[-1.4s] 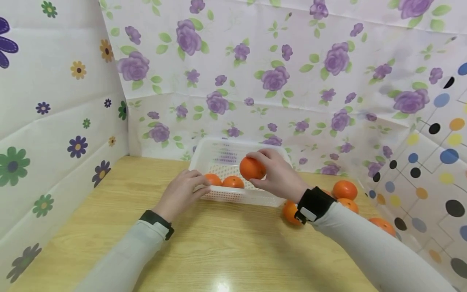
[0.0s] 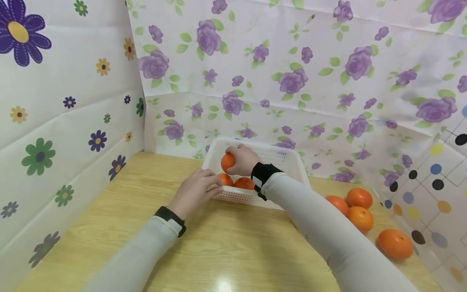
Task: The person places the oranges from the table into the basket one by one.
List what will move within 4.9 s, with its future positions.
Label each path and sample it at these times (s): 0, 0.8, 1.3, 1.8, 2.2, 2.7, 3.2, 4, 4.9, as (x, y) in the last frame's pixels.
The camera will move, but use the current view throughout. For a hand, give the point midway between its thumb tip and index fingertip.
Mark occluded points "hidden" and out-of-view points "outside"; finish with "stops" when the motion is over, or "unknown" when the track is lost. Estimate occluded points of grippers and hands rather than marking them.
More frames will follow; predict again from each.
orange: (229, 162) (226, 163) (223, 169) (226, 168) (235, 170) (238, 170) (230, 169) (227, 168) (237, 169)
right hand: (225, 161) (222, 161) (218, 165) (222, 162) (234, 159) (243, 164) (231, 168) (228, 166) (273, 173)

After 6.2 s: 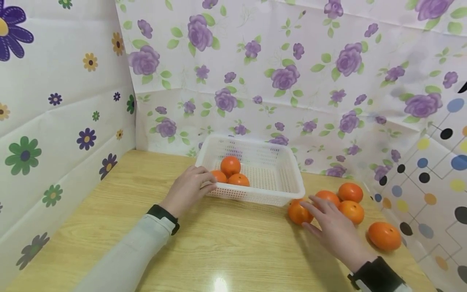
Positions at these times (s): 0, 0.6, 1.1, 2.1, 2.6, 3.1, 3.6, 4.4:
orange: (300, 212) (300, 212) (300, 211) (299, 213) (300, 217) (303, 221) (307, 222) (302, 195)
right hand: (297, 212) (291, 212) (289, 210) (287, 214) (289, 217) (290, 222) (295, 224) (291, 197)

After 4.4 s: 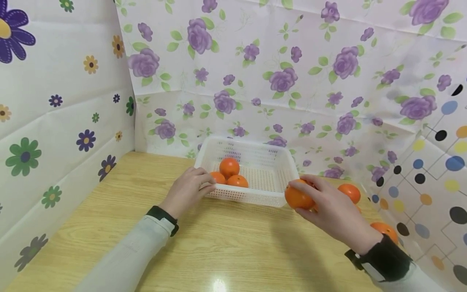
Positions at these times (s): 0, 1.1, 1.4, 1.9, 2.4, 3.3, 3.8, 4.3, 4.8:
orange: (300, 195) (283, 175) (278, 175) (273, 176) (268, 178) (263, 183) (260, 185) stops
right hand: (289, 198) (272, 176) (269, 174) (264, 174) (260, 177) (255, 180) (252, 181) stops

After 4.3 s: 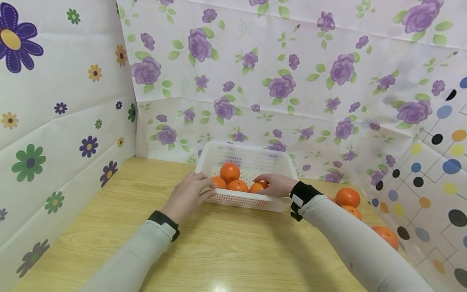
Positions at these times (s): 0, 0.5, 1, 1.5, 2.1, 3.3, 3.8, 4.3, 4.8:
orange: (259, 191) (259, 191) (261, 191) (262, 192) (259, 192) (269, 191) stops
right hand: (252, 187) (252, 187) (254, 185) (256, 186) (254, 185) (269, 179) (288, 181) (312, 190) (315, 198)

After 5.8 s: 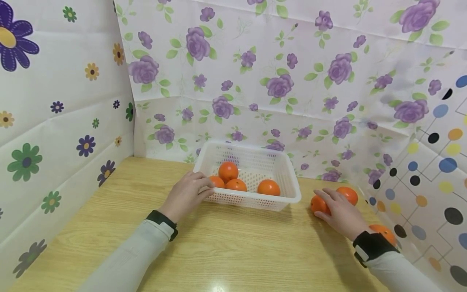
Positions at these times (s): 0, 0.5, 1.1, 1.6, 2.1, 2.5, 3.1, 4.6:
orange: (321, 205) (321, 205) (321, 205) (321, 205) (320, 205) (320, 200) (315, 189) (292, 172)
right hand: (309, 200) (309, 201) (309, 203) (309, 204) (309, 203) (309, 198) (305, 188) (283, 172)

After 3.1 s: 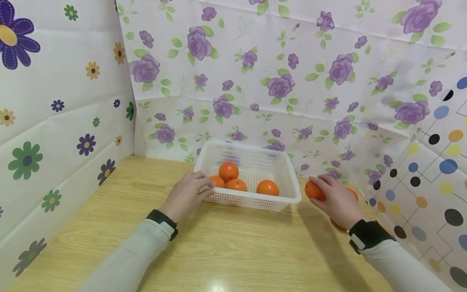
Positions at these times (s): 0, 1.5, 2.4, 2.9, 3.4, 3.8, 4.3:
orange: (316, 190) (293, 172) (270, 168) (262, 168) (257, 168) (252, 171) (248, 174)
right hand: (305, 188) (283, 173) (261, 168) (254, 167) (249, 166) (245, 168) (240, 170)

